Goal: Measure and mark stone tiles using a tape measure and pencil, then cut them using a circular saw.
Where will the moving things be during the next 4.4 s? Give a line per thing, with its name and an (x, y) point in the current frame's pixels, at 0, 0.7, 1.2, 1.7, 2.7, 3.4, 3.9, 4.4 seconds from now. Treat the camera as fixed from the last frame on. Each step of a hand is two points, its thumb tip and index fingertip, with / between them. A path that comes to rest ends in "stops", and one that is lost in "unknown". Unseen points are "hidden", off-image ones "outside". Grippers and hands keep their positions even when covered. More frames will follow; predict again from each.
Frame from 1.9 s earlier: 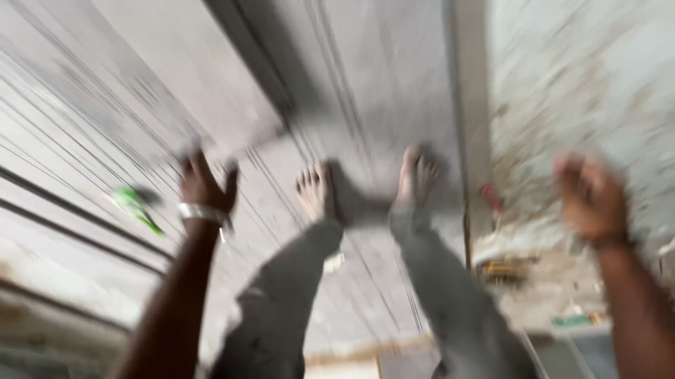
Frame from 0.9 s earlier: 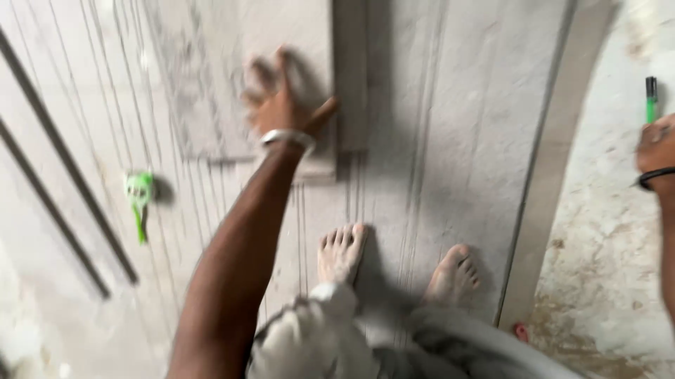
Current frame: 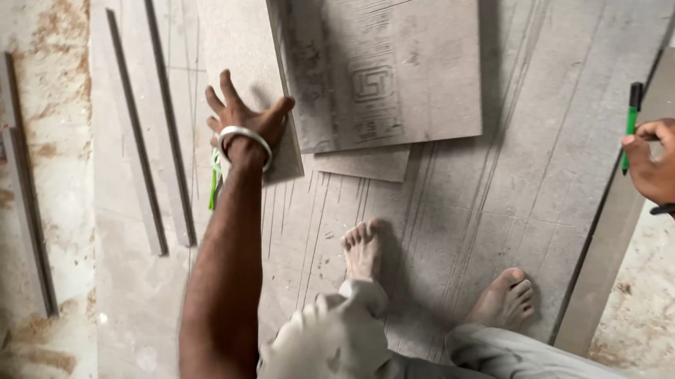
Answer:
narrow plain grey board: (238, 53) (256, 18) stops
wide grey board with printed markings: (380, 58) (380, 58) outside outside (380, 25) stops
green and white tape measure: (217, 160) (276, 131) (307, 115) (295, 109) (403, 129) (376, 77) (377, 85) (380, 86)
green pen with black cap: (631, 126) (650, 85) (512, 67) (479, 134) (448, 122) (506, 92) (501, 76) (498, 74)
left hand: (292, 107)/(221, 71) (255, 120)/(220, 110) (308, 106)/(309, 104) (290, 82)/(295, 93) (413, 127)/(406, 70) (396, 91)/(393, 70) (395, 87)/(391, 83) (399, 89)/(397, 85)
right hand: (626, 147)/(642, 151) (635, 112)/(642, 115) (490, 84)/(511, 101) (466, 137)/(479, 157) (438, 130)/(438, 130) (487, 99)/(493, 108) (486, 89)/(497, 101) (486, 86)/(496, 98)

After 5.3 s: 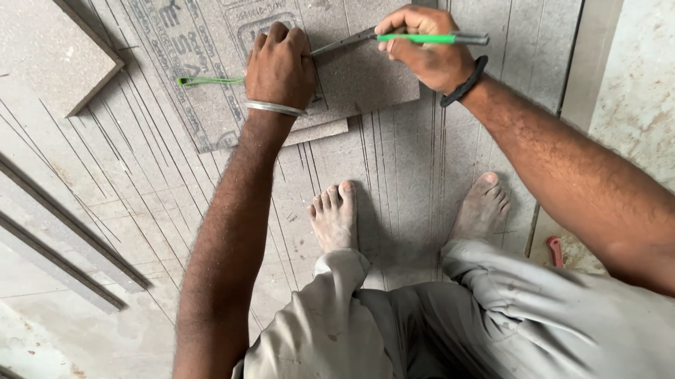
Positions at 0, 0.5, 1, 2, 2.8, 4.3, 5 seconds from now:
green and white tape measure: (285, 58) (282, 64) (281, 66) (282, 67) (259, 43) outside outside
green pen with black cap: (432, 39) (424, 41) (421, 40) (423, 38) (414, 59) outside outside
left hand: (297, 54)/(299, 56) (295, 63)/(297, 51) (296, 61)/(298, 49) (296, 59)/(298, 48) (272, 14)/(273, 3) outside outside
right hand: (386, 40)/(380, 38) (386, 44)/(377, 43) (386, 45)/(375, 44) (384, 47)/(374, 45) (379, 53)/(373, 49) outside outside

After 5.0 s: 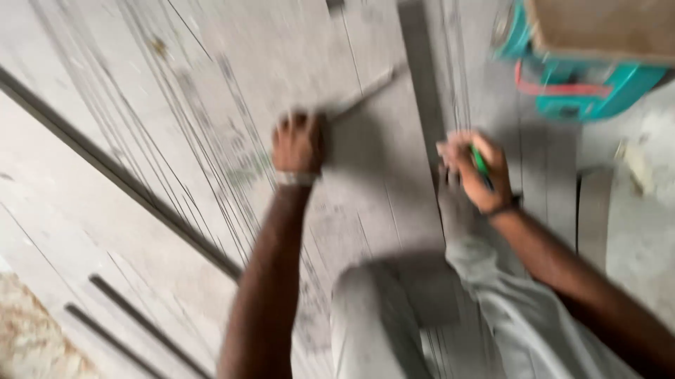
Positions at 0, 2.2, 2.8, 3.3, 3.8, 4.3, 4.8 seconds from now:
green and white tape measure: (302, 135) (330, 110) (330, 115) (325, 119) (323, 117) (308, 235) (307, 299)
green pen with black cap: (479, 164) hidden hidden hidden hidden (404, 142) (446, 237)
left hand: (319, 133)/(320, 121) (337, 113)/(341, 108) (345, 114)/(339, 120) (344, 117)/(337, 123) (340, 112)/(337, 120) (319, 223)/(312, 224) (321, 282)/(316, 278)

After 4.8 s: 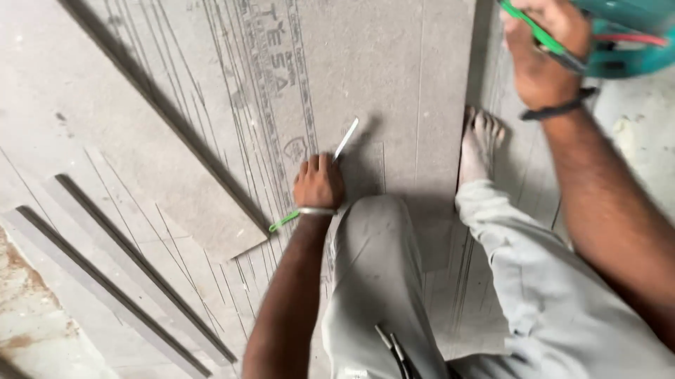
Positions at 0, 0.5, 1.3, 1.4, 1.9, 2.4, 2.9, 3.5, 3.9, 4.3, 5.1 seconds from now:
narrow plain grey board: (116, 132) (116, 132) (116, 132) (116, 132) (116, 132) (91, 64) (83, 79) (225, 194) (249, 181) (311, 132) (339, 96)
green and white tape measure: (322, 175) (316, 236) (321, 288) (332, 325) (289, 367) (301, 372) stops
green pen with black cap: (540, 34) (600, 335) (452, 306) (465, 320) (484, 290) (499, 273) (555, 291) (500, 303) stops
left hand: (333, 168)/(327, 164) (327, 156)/(319, 157) (295, 162)/(278, 160) (300, 196)/(283, 195) (270, 269)/(247, 269) (241, 184)/(168, 193) (265, 233)/(207, 230) (316, 305)/(320, 276) (305, 312)/(299, 275) (341, 277)/(341, 259) (358, 213)/(344, 209)
right hand: (512, 32)/(508, 24) (577, 327)/(572, 307) (443, 317)/(431, 298) (442, 321)/(428, 302) (463, 288)/(453, 272) (502, 282)/(527, 263) (505, 262)/(528, 247) (373, 330)/(365, 294) (378, 311)/(392, 289) (404, 309)/(415, 290) (414, 269)/(425, 263)

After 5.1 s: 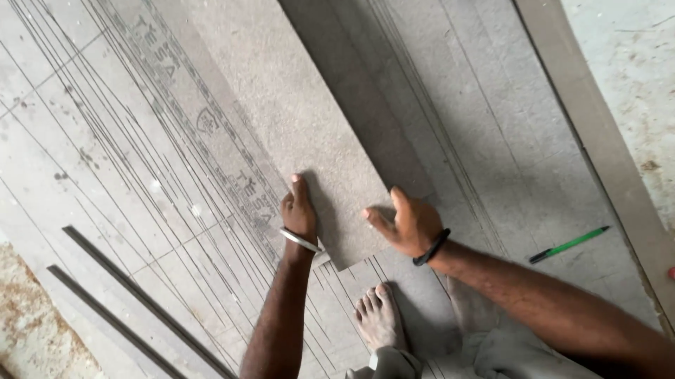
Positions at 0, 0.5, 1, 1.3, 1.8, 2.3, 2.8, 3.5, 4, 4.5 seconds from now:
narrow plain grey board: (290, 111) (324, 159) (321, 162) (319, 164) (314, 155) (308, 139) (288, 85) (286, 85) (290, 93) (296, 109)
left hand: (294, 179)/(308, 192) (323, 281)/(299, 234) (344, 275)/(318, 234) (344, 267)/(321, 228) (344, 262)/(328, 229) (346, 250)/(326, 217) (302, 52)/(231, 42) (296, 13)/outside (297, 14)/outside (297, 16)/outside
right hand: (369, 218)/(395, 216) (407, 250)/(407, 220) (398, 245)/(391, 221) (393, 242)/(391, 214) (393, 234)/(386, 214) (401, 229)/(394, 210) (400, 224)/(397, 199) (398, 230)/(396, 213) stops

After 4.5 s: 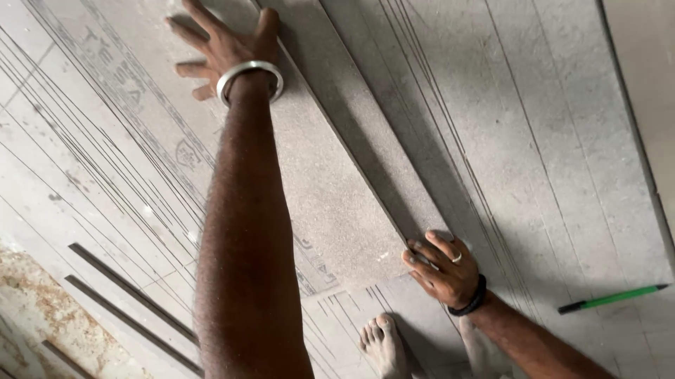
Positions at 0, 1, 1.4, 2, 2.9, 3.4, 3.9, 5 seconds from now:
narrow plain grey board: (285, 126) (287, 128) (283, 120) (281, 129) (312, 142) (241, 8) stops
left hand: (273, 15)/outside (277, 24)/(187, 6) (276, 31)/(182, 3) (339, 52)/outside (290, 63)/(247, 33) (277, 44)/outside (273, 42)/(249, 9) outside
right hand: (408, 264)/(405, 253) (417, 272)/(412, 259) (408, 269)/(406, 256) (410, 269)/(407, 256) (433, 261)/(427, 243) (507, 92)/outside (510, 57)/outside outside

